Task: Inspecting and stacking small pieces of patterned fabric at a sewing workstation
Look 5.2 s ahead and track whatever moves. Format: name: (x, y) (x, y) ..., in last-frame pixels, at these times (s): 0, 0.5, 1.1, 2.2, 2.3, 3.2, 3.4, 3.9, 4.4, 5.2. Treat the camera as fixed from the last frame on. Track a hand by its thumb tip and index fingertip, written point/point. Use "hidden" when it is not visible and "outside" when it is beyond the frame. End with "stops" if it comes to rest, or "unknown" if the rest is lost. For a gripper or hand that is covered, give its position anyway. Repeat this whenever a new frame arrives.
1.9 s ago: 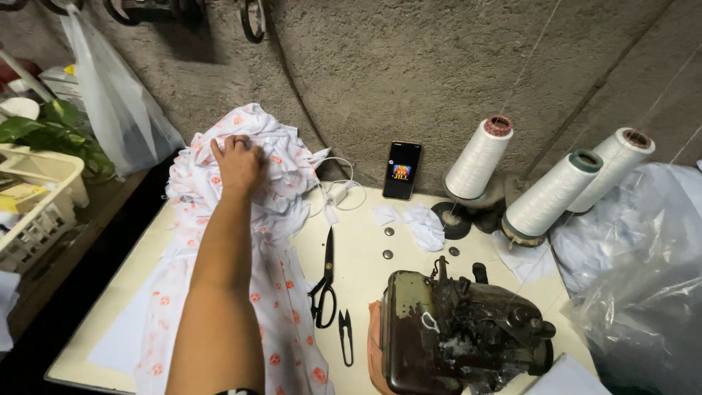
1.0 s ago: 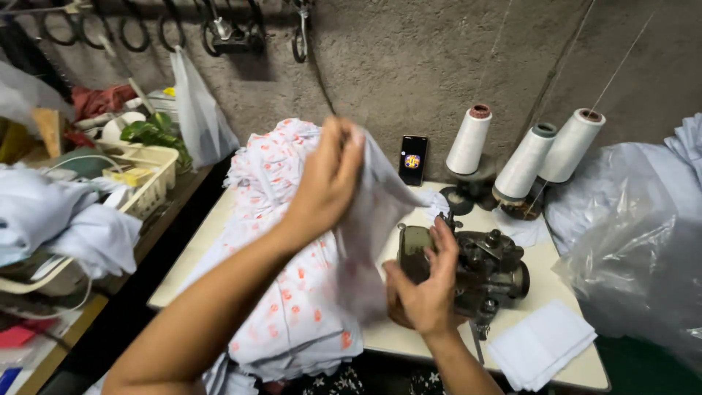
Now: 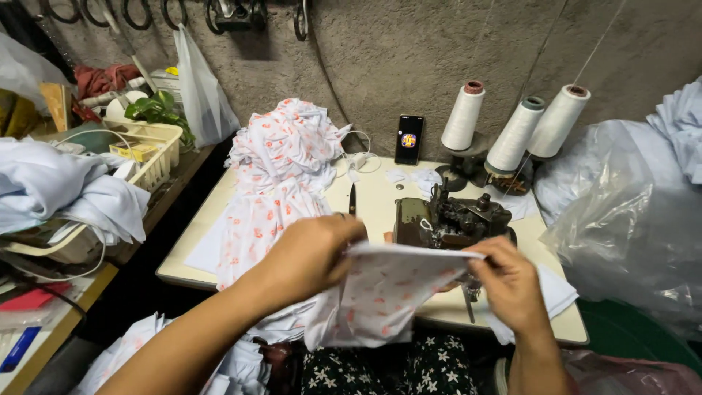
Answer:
white fabric piece with orange print: (378, 291) (436, 328) (404, 305) (384, 276) (381, 272) (404, 311) (406, 321) (414, 324) (421, 330) (413, 322)
left hand: (346, 260)/(350, 249) (460, 302)/(475, 269) (460, 249)/(462, 239) (370, 210)/(372, 206) (369, 211)/(372, 207) (422, 240)/(423, 236) (429, 246)/(423, 247) (431, 263)/(434, 252) (439, 271)/(438, 249) (431, 265)/(439, 248)
right hand: (474, 261)/(464, 254) (476, 260)/(480, 255) (415, 297)/(432, 281) (423, 293)/(422, 291) (422, 296)/(421, 293) (414, 343)/(409, 338) (416, 351)/(418, 352) (422, 361)/(423, 358) (431, 354)/(430, 354) (422, 350)/(425, 352)

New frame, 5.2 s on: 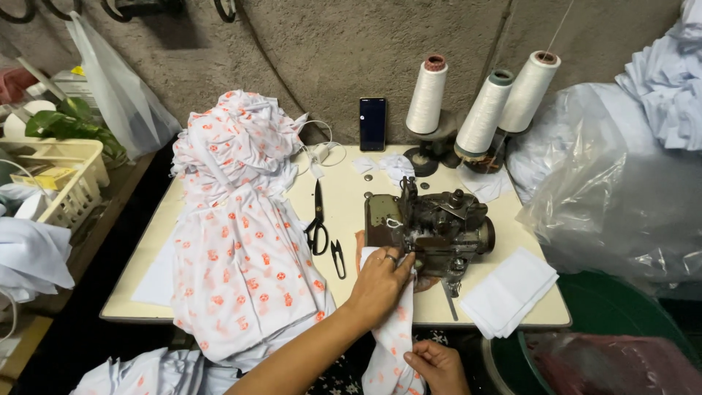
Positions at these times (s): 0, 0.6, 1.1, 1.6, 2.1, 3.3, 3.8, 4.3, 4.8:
white fabric piece with orange print: (393, 332) (395, 328) (390, 313) (390, 288) (391, 285) (389, 269) (384, 273) stops
left hand: (405, 271)/(412, 252) (408, 268)/(413, 251) (411, 276)/(412, 255) (412, 276)/(414, 261) (413, 267)/(397, 216) (380, 186)/(378, 185) (347, 190)/(343, 195) (343, 188)/(341, 187) (339, 192)/(338, 185)
right hand: (406, 356)/(409, 358) (408, 353)/(409, 352) (409, 330)/(405, 331) (410, 302)/(405, 304) (417, 305)/(414, 311) (421, 310)/(418, 303) (520, 132)/(518, 119) (518, 116)/(538, 94) (466, 108)/(452, 95)

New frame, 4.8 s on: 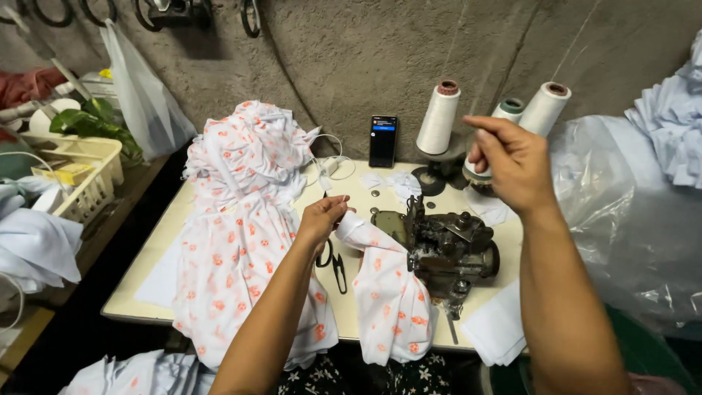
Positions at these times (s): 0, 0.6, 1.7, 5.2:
white fabric piece with orange print: (389, 291) (388, 296) (388, 311) (404, 309)
left hand: (347, 205)/(347, 198) (327, 197)/(320, 186) (365, 360)/(372, 350) (389, 314)/(406, 304)
right hand: (479, 132)/(466, 119) (501, 236)/(508, 254) (422, 381)/(414, 368) (454, 383)/(440, 355)

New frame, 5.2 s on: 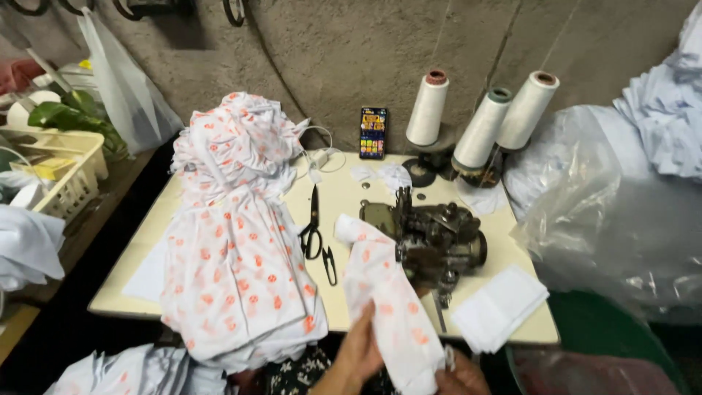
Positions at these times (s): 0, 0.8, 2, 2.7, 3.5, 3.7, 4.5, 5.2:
white fabric piece with orange print: (388, 298) (361, 271) (370, 282) (371, 284) (375, 286) (375, 286) (371, 278) (378, 285)
left hand: (374, 304)/(391, 294) (358, 287)/(354, 296) (365, 298)/(365, 289) (368, 278)/(367, 276) (379, 291)/(366, 276) (383, 296)/(366, 280) (377, 295)/(367, 314) (389, 303)/(369, 316)
right hand: (437, 370)/(425, 344) (378, 303)/(387, 299) (405, 314)/(414, 299) (395, 313)/(406, 297) (416, 314)/(418, 305) (422, 314)/(429, 298) (414, 304)/(425, 303) (423, 308)/(422, 296)

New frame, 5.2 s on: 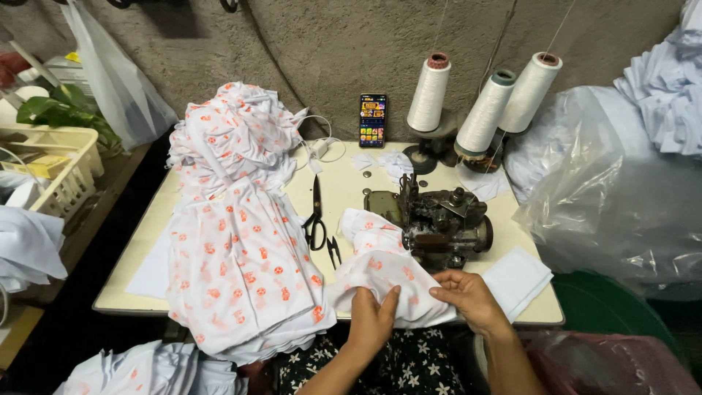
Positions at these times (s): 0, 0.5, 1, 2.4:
white fabric piece with orange print: (384, 272) (389, 270) (388, 270) (379, 241)
left hand: (396, 290)/(376, 303) (362, 251)/(328, 236) (413, 264)/(410, 247) (403, 303)/(399, 293)
right hand: (429, 293)/(428, 282) (420, 301)/(424, 296) (421, 305)/(424, 303) (413, 291)/(402, 285)

